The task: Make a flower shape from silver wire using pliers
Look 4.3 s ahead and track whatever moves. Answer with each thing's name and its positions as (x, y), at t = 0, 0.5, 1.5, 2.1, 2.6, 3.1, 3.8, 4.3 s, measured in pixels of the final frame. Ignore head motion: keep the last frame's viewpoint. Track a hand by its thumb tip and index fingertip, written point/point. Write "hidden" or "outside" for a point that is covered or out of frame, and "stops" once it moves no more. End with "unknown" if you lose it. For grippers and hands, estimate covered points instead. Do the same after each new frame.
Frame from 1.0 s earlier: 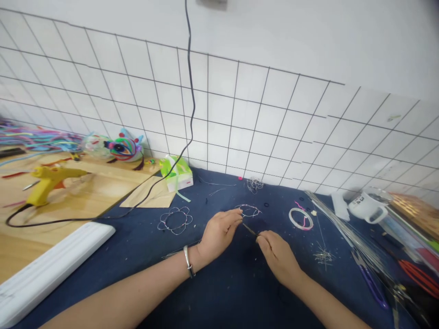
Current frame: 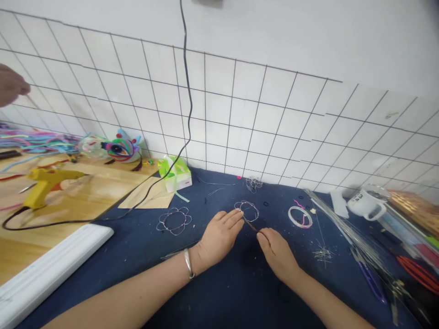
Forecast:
yellow-handled pliers: (258, 232) (259, 233) (262, 233) (261, 233) (263, 231) (263, 231) (265, 229) (267, 230)
unfinished silver wire flower: (247, 211) (250, 210) (240, 219) (240, 241) (243, 235) (244, 233) (239, 239) (245, 247)
left hand: (236, 228)/(246, 223) (238, 232)/(250, 224) (235, 212)/(236, 217) (240, 224)/(241, 230) (238, 225)/(241, 230) (238, 227)/(243, 230) (240, 220)/(241, 225) (245, 230)/(246, 238)
right hand: (261, 234)/(261, 243) (262, 234)/(262, 243) (264, 236)/(262, 235) (264, 238)/(261, 235) (266, 237)/(266, 231) (266, 237)/(267, 231) (266, 231)/(266, 227) (256, 241)/(247, 239)

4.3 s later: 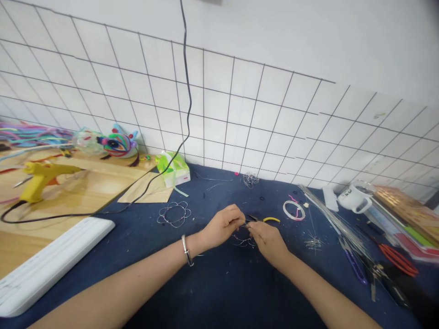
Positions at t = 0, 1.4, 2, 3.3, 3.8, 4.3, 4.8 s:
unfinished silver wire flower: (243, 236) (244, 229) (237, 223) (238, 226) (239, 225) (239, 225) (237, 221)
left hand: (243, 220)/(243, 227) (245, 217)/(244, 221) (238, 214)/(240, 215) (237, 215)/(238, 214) (240, 209)/(239, 215) (241, 209)/(242, 213) (238, 206)/(238, 209)
right hand: (253, 230)/(245, 229) (257, 232)/(258, 216) (264, 225)/(262, 222) (262, 228)/(260, 223) (263, 228)/(259, 223) (263, 230)/(262, 223) (265, 228)/(263, 221)

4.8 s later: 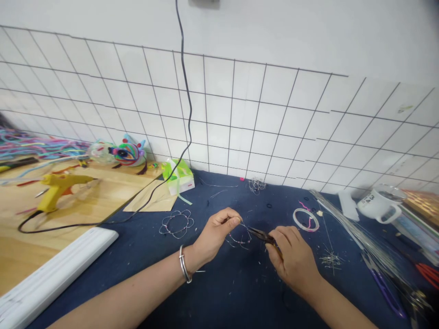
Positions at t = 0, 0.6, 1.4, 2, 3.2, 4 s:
left hand: (240, 219)/(241, 222) (242, 223)/(243, 227) (242, 224)/(244, 228) stops

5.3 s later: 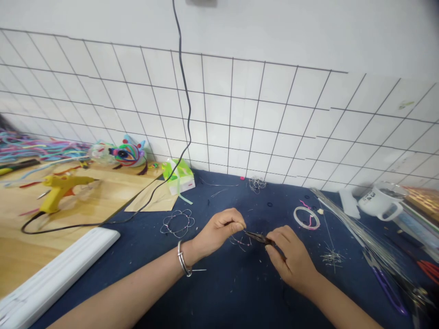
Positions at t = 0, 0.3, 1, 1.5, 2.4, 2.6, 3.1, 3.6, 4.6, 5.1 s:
yellow-handled pliers: (264, 240) (264, 241) (271, 232) (278, 233) stops
unfinished silver wire flower: (241, 239) (242, 238) (233, 239) (227, 253) (213, 245) (213, 246) (213, 253) (216, 247) (216, 245) (220, 247)
left hand: (244, 225)/(244, 230) (243, 225)/(243, 231) (239, 217)/(239, 222) (237, 230)/(238, 235) (216, 230)/(219, 231) (215, 228)/(217, 230) (218, 236)/(220, 238) (216, 233)/(218, 235) (217, 238)/(218, 238) (220, 243)/(220, 244)
right hand: (271, 248)/(266, 243) (271, 248)/(266, 245) (269, 238)/(269, 228) (243, 238)/(235, 234) (225, 229)/(225, 233) (225, 230)/(226, 234) (224, 236)/(224, 241) (229, 229)/(229, 235) (224, 238)/(226, 243) (226, 236)/(228, 242)

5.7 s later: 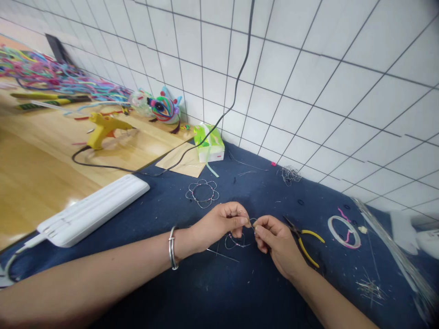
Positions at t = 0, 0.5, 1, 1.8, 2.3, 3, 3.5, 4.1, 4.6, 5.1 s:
unfinished silver wire flower: (241, 234) (240, 234) (241, 232) (242, 233) (243, 228) (245, 234) (247, 233) (251, 232) (242, 236) (240, 240)
left hand: (248, 220)/(249, 223) (249, 218)/(248, 220) (247, 217)/(245, 216) (246, 214)/(245, 215) (245, 216)/(246, 216) (247, 220)/(247, 223) (248, 221)/(248, 223) (248, 226)/(248, 231) (247, 219)/(246, 216) (249, 225)/(249, 220)
right hand: (258, 226)/(256, 228) (257, 228)/(257, 236) (255, 230)/(255, 236) (260, 233)/(259, 238) (262, 228)/(260, 233) (259, 232)/(256, 232) (260, 232)/(255, 233) (263, 236)/(258, 239) (256, 236)/(254, 242) (260, 226)/(259, 235)

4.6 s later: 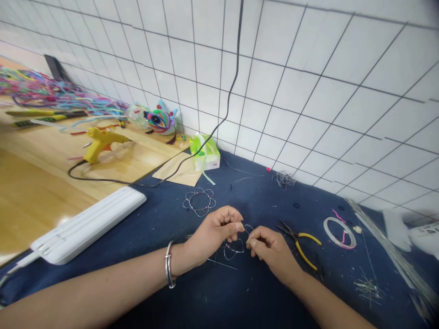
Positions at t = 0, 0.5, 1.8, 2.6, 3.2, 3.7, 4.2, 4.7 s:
unfinished silver wire flower: (238, 242) (237, 246) (241, 239) (253, 244) (255, 246) (252, 232) (249, 221) (242, 229)
left hand: (243, 224)/(241, 221) (245, 230)/(244, 225) (242, 218)/(243, 222) (236, 226)/(242, 221) (245, 241)/(247, 243) (245, 240)/(252, 243) (241, 225)/(249, 225) (240, 243)/(250, 246)
right hand: (252, 241)/(250, 247) (255, 231)/(255, 240) (262, 221)/(253, 220) (262, 225)/(258, 220) (260, 227)/(255, 225) (266, 218)/(262, 216) (253, 237)/(247, 229) (271, 227)/(264, 227)

